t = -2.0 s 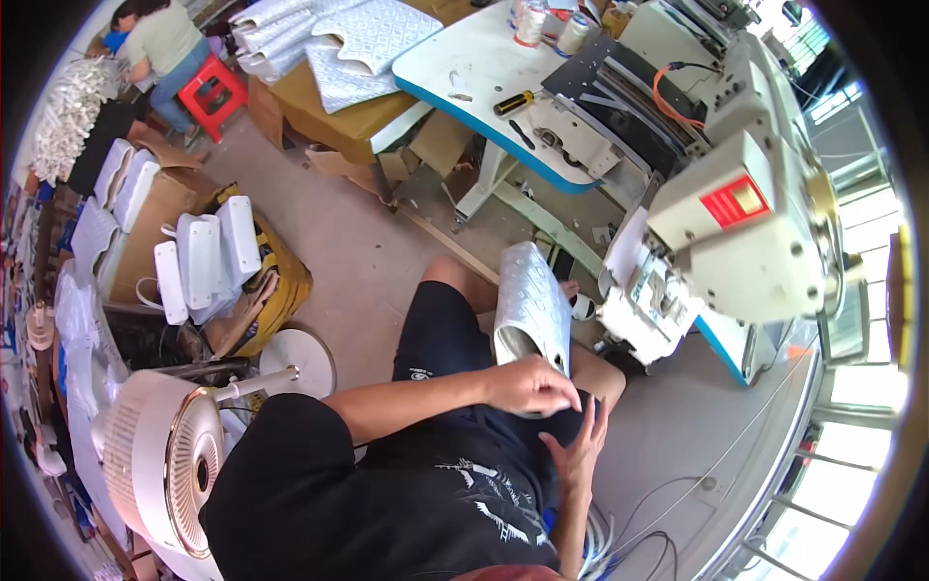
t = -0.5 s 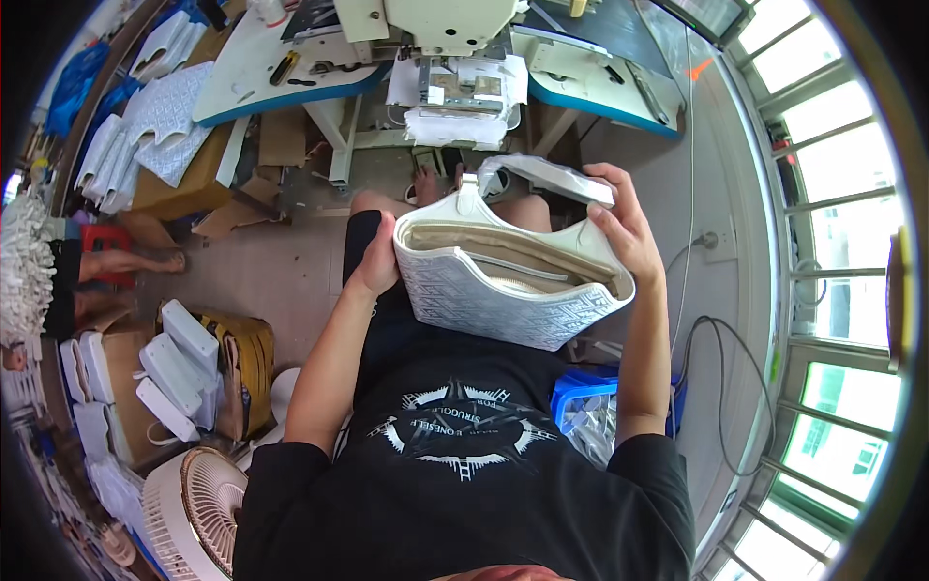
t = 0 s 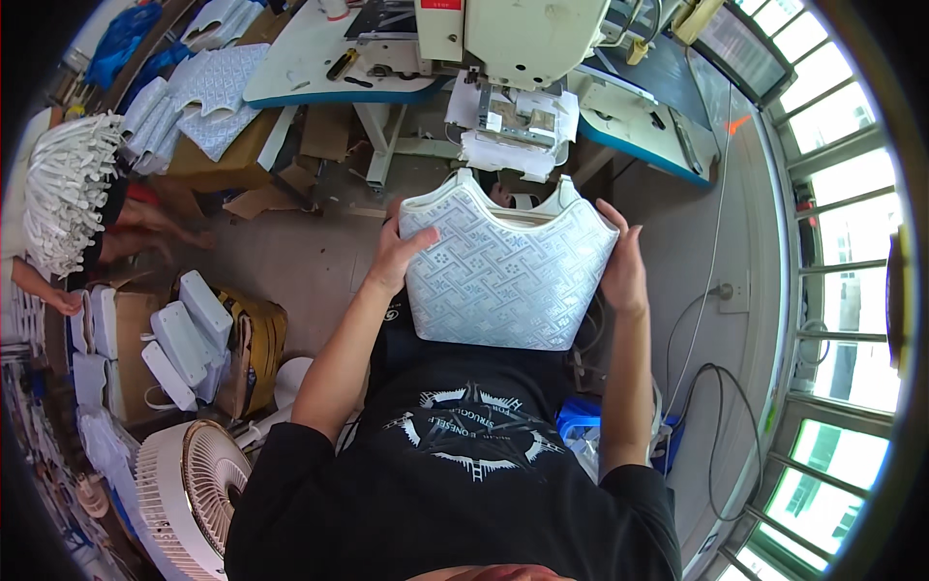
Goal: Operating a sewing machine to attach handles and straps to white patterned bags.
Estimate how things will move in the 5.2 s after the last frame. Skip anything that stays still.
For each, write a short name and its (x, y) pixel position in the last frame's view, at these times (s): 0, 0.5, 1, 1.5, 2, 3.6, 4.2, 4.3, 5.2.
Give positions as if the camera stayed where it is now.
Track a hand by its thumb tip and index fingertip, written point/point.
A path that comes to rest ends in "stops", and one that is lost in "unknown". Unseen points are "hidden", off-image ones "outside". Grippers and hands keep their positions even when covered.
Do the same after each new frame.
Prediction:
white patterned handbag: (501, 273) (471, 248) (470, 244) (458, 242) (480, 238) stops
long white strap: hidden hidden hidden hidden hidden (803, 342) (549, 179) (547, 159) (581, 104)
left hand: (429, 236)/(432, 213) (425, 185)/(415, 161) (421, 175)/(401, 154) (387, 183)/(371, 167) (353, 170)/(333, 134) (679, 405)/(705, 378) (430, 319)/(442, 325) (456, 270)/(471, 278) (529, 182)/(543, 203)
right hand: (619, 219)/(598, 199) (597, 197)/(580, 181) (604, 187)/(588, 172) (569, 202)/(559, 205) (642, 332)/(636, 327) (885, 317)/(883, 311) (622, 89)/(617, 96) (626, 73)/(619, 80) (544, 138)/(530, 125)

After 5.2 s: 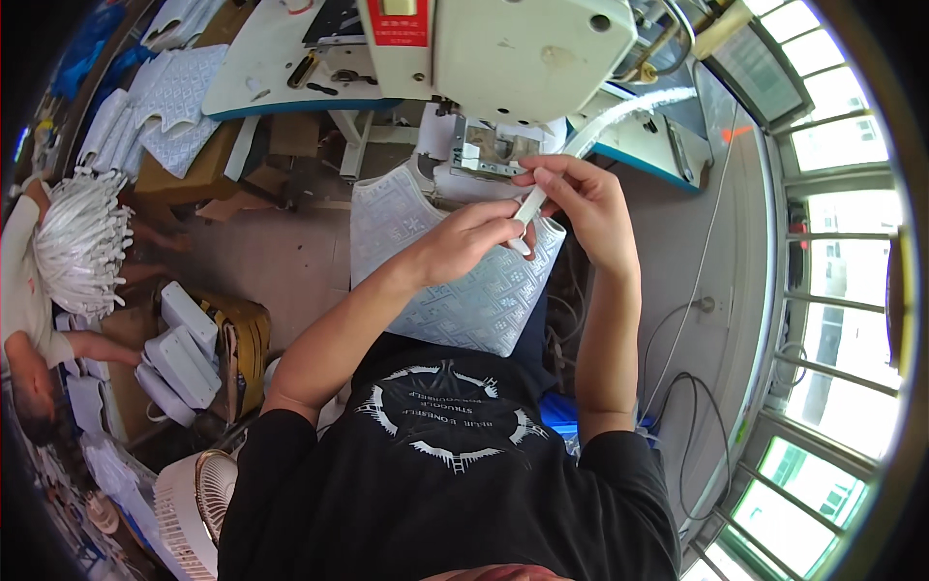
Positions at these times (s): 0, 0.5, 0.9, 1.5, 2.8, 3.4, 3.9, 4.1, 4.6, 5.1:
white patterned handbag: (450, 288) (450, 288) (450, 288) (450, 288) (450, 288) (450, 288) (450, 288) (450, 288) (450, 288) (470, 247)
long white strap: (584, 138) (609, 130) (611, 139) (634, 102) (632, 94) (638, 92) (619, 75) (621, 79) (624, 89) (626, 99)
left hand: (519, 225)/(532, 244) (527, 234)/(529, 245) (523, 233)/(519, 235) (510, 218)/(496, 178) (505, 215)/(485, 180) (496, 212)/(480, 184) (492, 206)/(476, 172) (535, 209)/(519, 181) (532, 214)/(526, 183) (485, 273)/(493, 227)
right hand: (539, 174)/(525, 154) (562, 157)/(555, 143) (561, 190)/(556, 173) (565, 126)/(567, 110) (528, 130)/(523, 118) (539, 158)/(519, 136) (523, 165)/(500, 152) (570, 156)/(532, 143) (565, 157)/(531, 145) (546, 186)/(543, 177)

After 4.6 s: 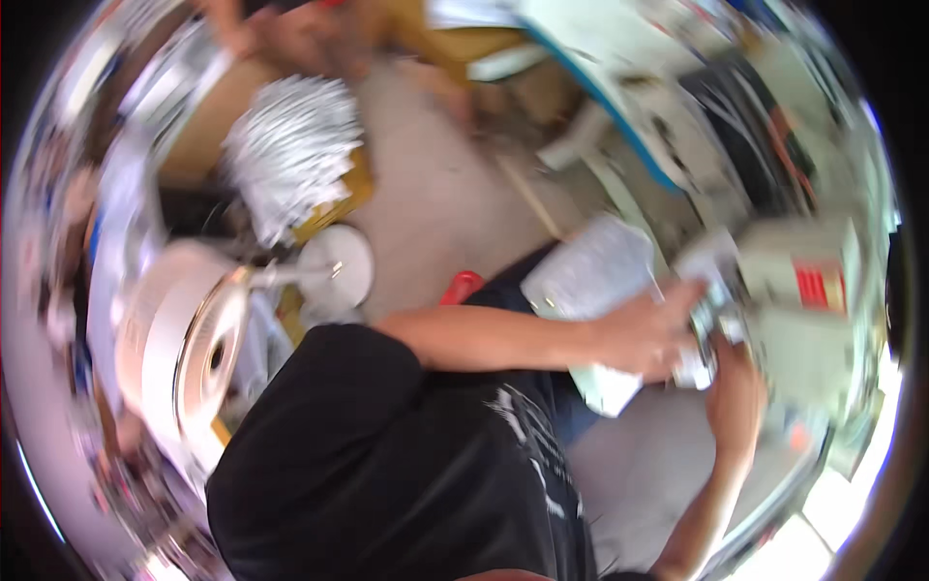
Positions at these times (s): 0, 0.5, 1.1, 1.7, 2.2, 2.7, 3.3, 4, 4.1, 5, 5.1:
white patterned handbag: (595, 290) (590, 324) (519, 352) (540, 364) (546, 328) (539, 350) (548, 339) (547, 362) (549, 358) (603, 353) (606, 347)
left hand: (671, 369)/(689, 347) (594, 362)/(631, 338) (565, 361)/(575, 330) (567, 402)/(570, 365) (542, 445)/(542, 420) (558, 373)/(556, 353) (559, 382)/(553, 363) (585, 354)/(578, 322) (587, 342)/(579, 312) (681, 314)/(680, 283) (685, 303)/(679, 274)
right hand: (728, 363)/(719, 330) (677, 336)/(679, 325) (604, 403)/(614, 382) (621, 385)/(609, 351) (561, 381)/(554, 347) (632, 426)/(626, 400) (595, 491)/(628, 485) (639, 400)/(635, 398) (641, 397)/(639, 391) (715, 380)/(718, 383) (719, 370)/(721, 371)

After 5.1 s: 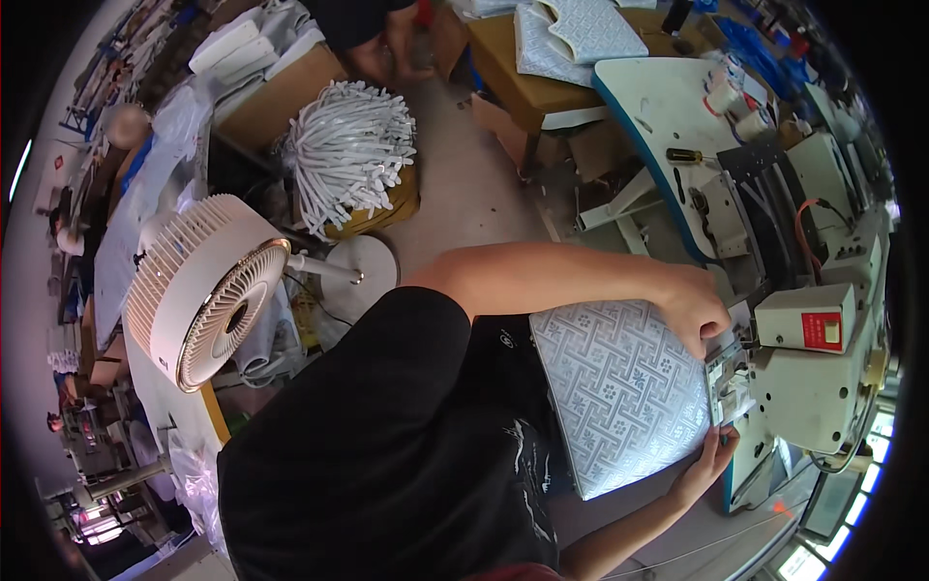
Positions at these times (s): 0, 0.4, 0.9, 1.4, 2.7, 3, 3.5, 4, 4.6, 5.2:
left hand: (701, 357)/(699, 331) (698, 351)/(696, 329) (694, 362)/(696, 340) (692, 338)/(694, 316) (682, 336)/(686, 315) (682, 335)/(685, 313) (682, 336)/(685, 314) (678, 336)/(681, 316) (683, 332)/(685, 313) (687, 335)/(686, 315)
right hand: (719, 428)/(719, 429) (717, 426)/(717, 424) (710, 434)/(713, 431) (710, 421)/(714, 426) (697, 424)/(697, 419) (698, 424)/(698, 419) (699, 423)/(698, 418) (696, 425)/(695, 420) (709, 413)/(714, 409) (706, 416)/(707, 407)

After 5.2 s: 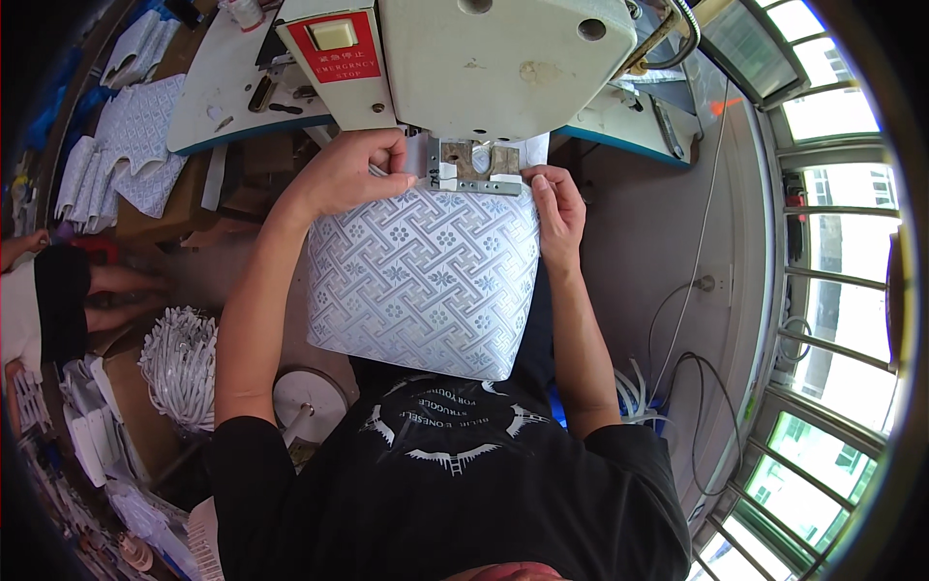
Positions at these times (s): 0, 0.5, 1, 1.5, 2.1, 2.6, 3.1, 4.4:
white patterned handbag: (424, 279) (425, 280) (437, 284) (439, 283) (441, 289) (442, 283) (444, 292) (448, 296)
long white strap: (650, 77) (650, 77) (634, 79) (621, 80) (628, 84) (631, 79) (642, 74) (650, 121)
left hand: (411, 183)/(389, 175) (410, 184)/(393, 171) (478, 214)/(468, 173) (489, 194)/(479, 146) (486, 194)/(475, 152) (479, 197)/(473, 157) (483, 204)/(486, 164) (484, 210)/(476, 164)
right hand: (536, 180)/(528, 171) (537, 179)/(527, 177) (513, 125)/(508, 114) (505, 124)/(500, 109) (502, 136)/(490, 122) (487, 133)/(485, 119) (492, 138)/(486, 118) (505, 128)/(494, 111)

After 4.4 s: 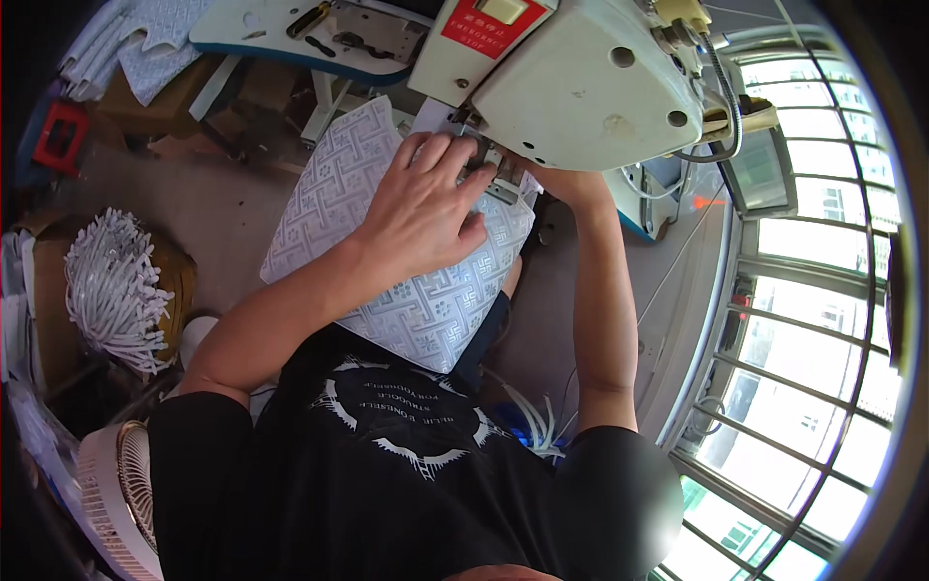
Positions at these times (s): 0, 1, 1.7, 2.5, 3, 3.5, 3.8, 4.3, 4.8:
white patterned handbag: (414, 283) (413, 261) (420, 257) (421, 252) (385, 228) (387, 238) (389, 243) (423, 300) (423, 294)
long white strap: (646, 193) (655, 186) (647, 191) (630, 175) (602, 175) stops
small black thread snips: (631, 174) (631, 174) (631, 174) (631, 174) (631, 174) (631, 174) (631, 174) (631, 174) (611, 184)
left hand: (476, 216)/(486, 172) (444, 193)/(459, 156) (446, 204)/(468, 164) (423, 216)/(449, 173) (273, 242)/(283, 211) (286, 270)/(278, 215) (292, 289)/(278, 228) (354, 349)/(333, 271) (356, 348)/(322, 270)
right hand: (515, 151)/(512, 132) (511, 150)/(513, 150) (517, 166)/(520, 168) (495, 171)/(497, 171) (649, 149)/(650, 128) (618, 240)/(613, 214) (611, 252)/(616, 225) (591, 238)/(586, 235) (616, 161)/(618, 158)

